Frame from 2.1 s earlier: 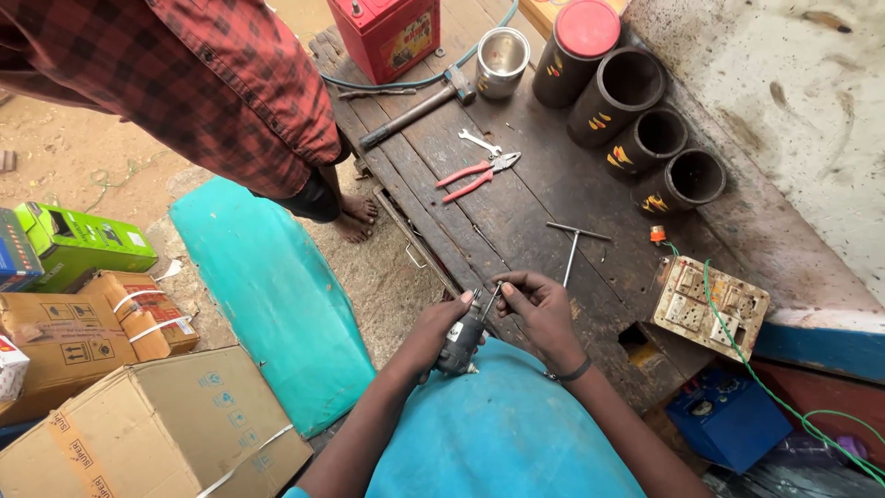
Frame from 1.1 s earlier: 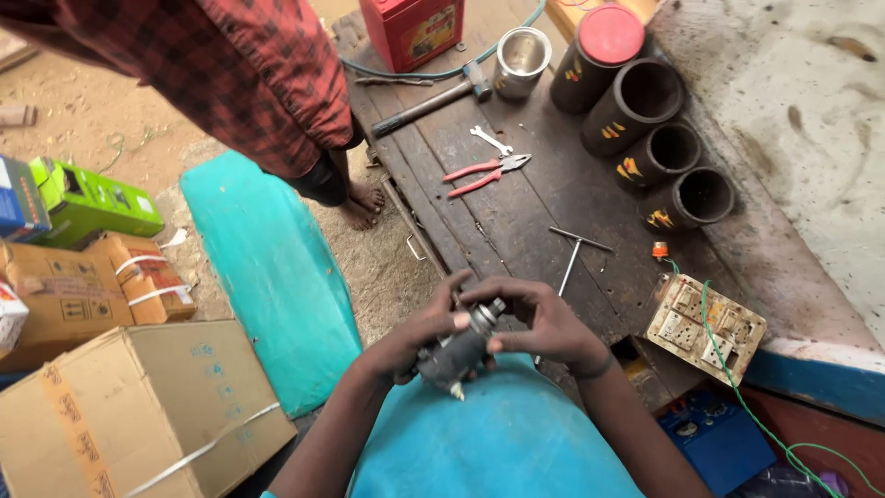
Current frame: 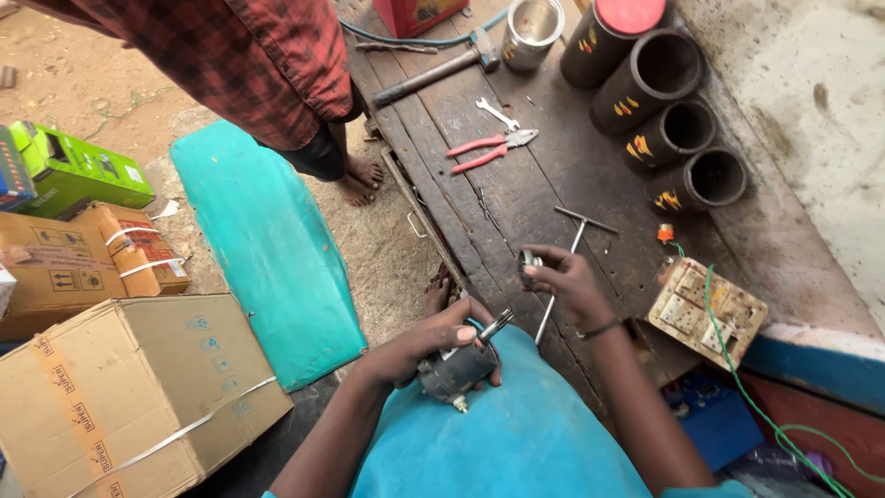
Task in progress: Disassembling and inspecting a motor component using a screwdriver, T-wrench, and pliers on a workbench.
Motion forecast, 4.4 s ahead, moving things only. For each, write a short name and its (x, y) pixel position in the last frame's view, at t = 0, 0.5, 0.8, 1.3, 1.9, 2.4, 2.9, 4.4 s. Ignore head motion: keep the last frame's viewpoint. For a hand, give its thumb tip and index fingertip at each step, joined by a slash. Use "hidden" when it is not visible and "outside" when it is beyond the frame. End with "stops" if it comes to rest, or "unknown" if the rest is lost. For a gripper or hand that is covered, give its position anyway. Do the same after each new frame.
small round motor front cap: (531, 268) (544, 242) stops
black cylindrical motor casing: (466, 362) (447, 336) (484, 301) (518, 374) (501, 340) (512, 350) (547, 358) (547, 210)
copper-wound armature with splined shaft: (487, 336) (458, 301) (481, 266) (522, 335) (499, 390) (503, 395) hidden (546, 375)
grey motor end housing with brush holder: (442, 383) (438, 365) (483, 331) (514, 421) (491, 426) (499, 431) (509, 442) (537, 408)
left hand: (469, 330)/(489, 330) (425, 294)/(455, 298) (468, 275)/(480, 271) (505, 362)/(532, 337) (478, 328)/(519, 315) (499, 343)/(525, 316) (543, 402)/(546, 321) (509, 310)/(587, 331)
right hand: (531, 270)/(525, 250) (520, 252)/(543, 218) (479, 388)/(499, 224) (500, 456)/(520, 283) (483, 457)/(508, 296) (495, 465)/(511, 300) (564, 357)/(520, 314) (616, 440)/(564, 358)

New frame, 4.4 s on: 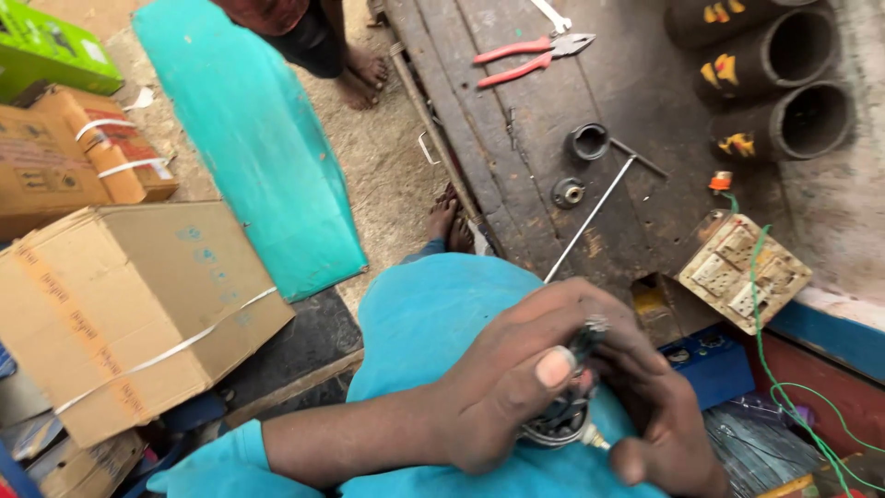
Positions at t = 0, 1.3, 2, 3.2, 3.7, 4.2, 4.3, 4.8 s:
copper-wound armature with splined shaft: (570, 387) (532, 454) (562, 454) (578, 472) (568, 452) (616, 421) (631, 408) (573, 448)
grey motor end housing with brush holder: (556, 425) (567, 479) (618, 456) hidden hidden (614, 403) (615, 406) (584, 425)
left hand: (553, 366)/(638, 366) outside/(577, 459) outside/(560, 445) outside/(605, 458) outside/(617, 449) outside/(622, 399) outside/(612, 379) outside/(558, 456)
right hand: (635, 453)/(581, 338) (582, 470)/(610, 393) outside/(649, 390) unknown

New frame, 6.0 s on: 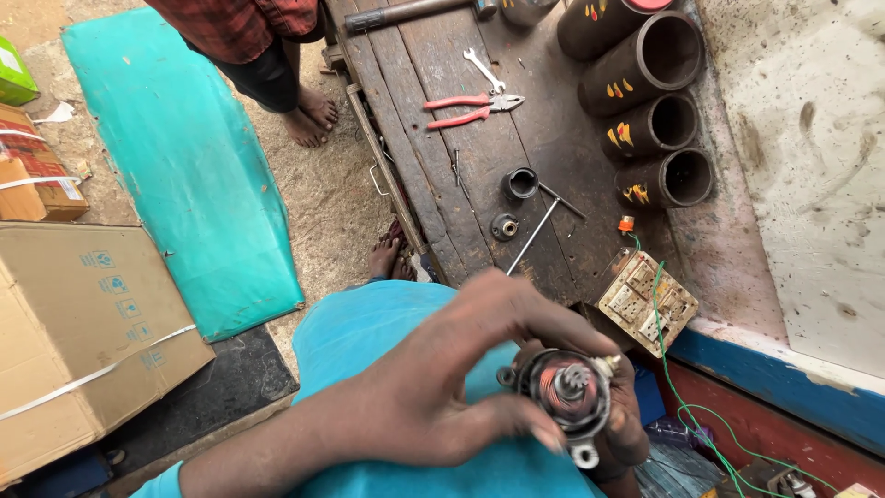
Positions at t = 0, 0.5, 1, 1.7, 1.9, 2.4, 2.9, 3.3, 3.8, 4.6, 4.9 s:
copper-wound armature with splined shaft: (564, 386) (565, 375) (550, 416) (540, 429) (545, 440) (572, 414) (572, 396) (587, 385) (590, 387) (578, 379) (588, 383)
grey motor end housing with brush holder: (561, 394) (562, 386) (572, 416) (571, 413) (579, 418) (589, 406) (577, 399) (588, 387) (581, 393) (572, 394) (573, 389)
left hand: (560, 446)/(584, 344) (553, 427)/(593, 298) (516, 433)/(574, 376) outside/(537, 400) outside/(543, 425) (554, 464)/(595, 410) (579, 466)/(613, 380) (589, 443)/(622, 364) (591, 452)/(625, 377) (590, 462)/(641, 321) (586, 445)/(633, 315)
right hand: (617, 419)/(585, 342) (605, 426)/(571, 339) (564, 455)/(593, 370) (583, 430)/(614, 407) (599, 430)/(622, 408) (659, 403)/(571, 341) (620, 368)/(574, 342) (565, 453)/(625, 329) (632, 463)/(587, 332) (604, 462)/(581, 315) (605, 454)/(583, 313)

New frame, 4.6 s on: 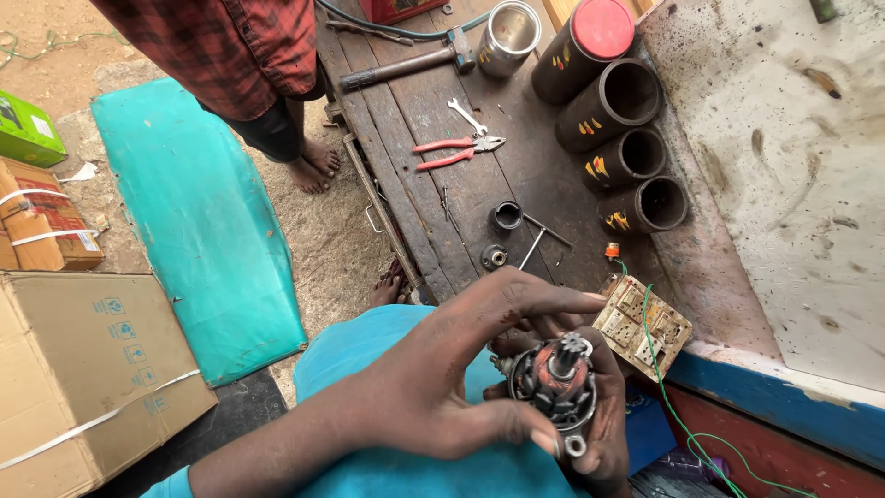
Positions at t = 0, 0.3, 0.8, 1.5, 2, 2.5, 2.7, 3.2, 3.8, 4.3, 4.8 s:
copper-wound armature with splined shaft: (560, 379) (561, 375) (558, 392) (543, 375) (547, 379) (561, 428) (535, 446) (499, 459) (499, 440) (506, 422) (524, 403)
grey motor end housing with brush holder: (555, 394) (556, 390) (552, 402) (558, 386) (557, 392) (568, 431) (557, 450) (536, 458) (525, 446) (536, 427) (546, 404)
left hand: (551, 434)/(587, 302) (545, 417)/(582, 298) (539, 438)/(548, 330) (532, 420)/(537, 343) (541, 421)/(556, 361) outside/(581, 413) (515, 494)/(561, 417) (489, 494)/(531, 435) outside/(527, 422) (514, 492)/(531, 383) (531, 457)/(536, 383)
right hand: (584, 454)/(563, 321) (586, 447)/(566, 320) (574, 466)/(558, 338) (529, 425)/(589, 341) (573, 436)/(562, 340) (588, 473)/(556, 371) (532, 480)/(536, 388) (550, 497)/(512, 391) (566, 494)/(511, 371) outside/(537, 362) (552, 466)/(538, 346)

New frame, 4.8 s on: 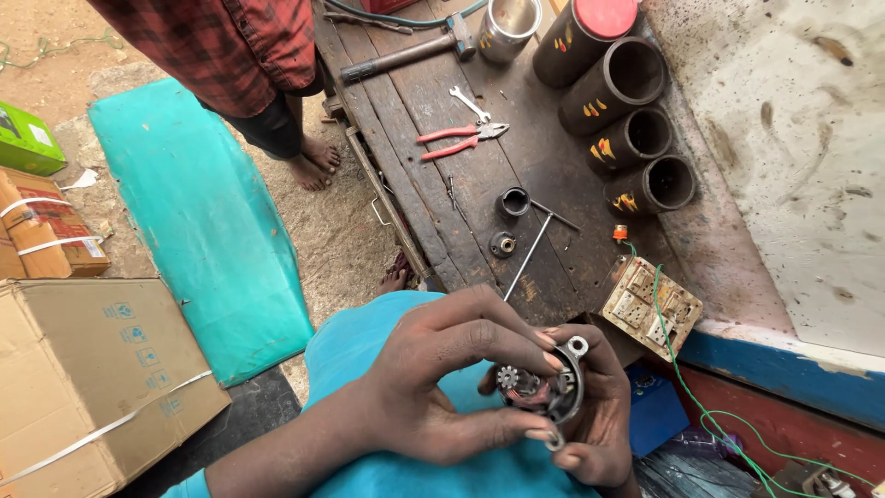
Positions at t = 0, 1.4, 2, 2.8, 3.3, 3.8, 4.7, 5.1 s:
copper-wound armature with splined shaft: (531, 387) (510, 210) (481, 204) (471, 199) (477, 194) stops
grey motor end housing with brush holder: (555, 389) (593, 368) (609, 366) (602, 349) (580, 341) (557, 329) (529, 329) (544, 334)
left hand: (540, 440)/(542, 367) (515, 202)/(517, 197) (480, 215)/(481, 193) (458, 221)/(467, 184) (507, 240)/(513, 223) (531, 332)/(542, 249) (510, 337)/(511, 310) (519, 341)/(517, 309)
right hand: (562, 450)/(544, 332) (592, 411)/(608, 332) (591, 388)/(621, 333) (580, 378)/(629, 306) (554, 375)/(609, 301) (542, 373)/(589, 284) (509, 379)/(547, 299) (525, 381)/(562, 297)

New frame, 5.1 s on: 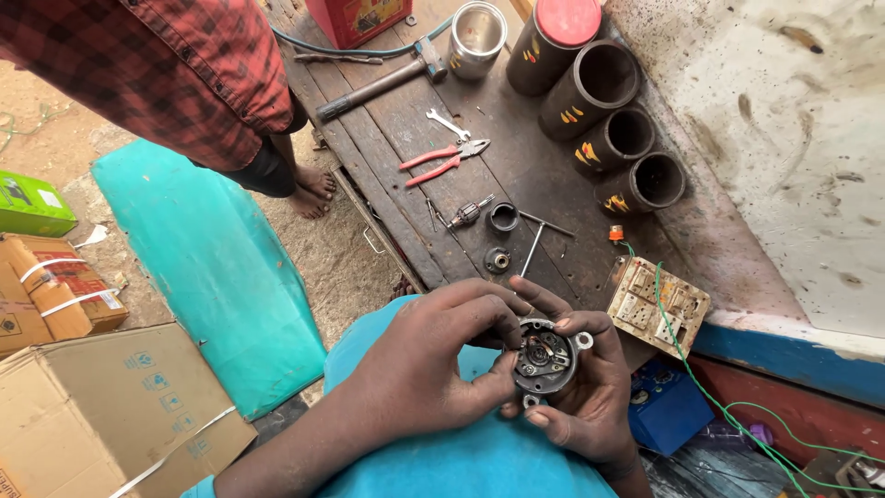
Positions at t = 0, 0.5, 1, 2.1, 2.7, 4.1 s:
grey motor end housing with brush holder: (543, 360) (553, 365) (546, 360) (535, 357) (524, 336) (494, 361)
left hand: (518, 370)/(512, 338) (499, 353)/(508, 329) (501, 360)/(508, 320) (501, 357)/(505, 336) (494, 328)/(508, 299) (488, 339)/(494, 323)
right hand: (530, 409)/(558, 317) (563, 414)/(567, 315) (550, 404)/(563, 312) (548, 396)/(528, 296) (535, 376)/(536, 282) (497, 368)/(495, 340)

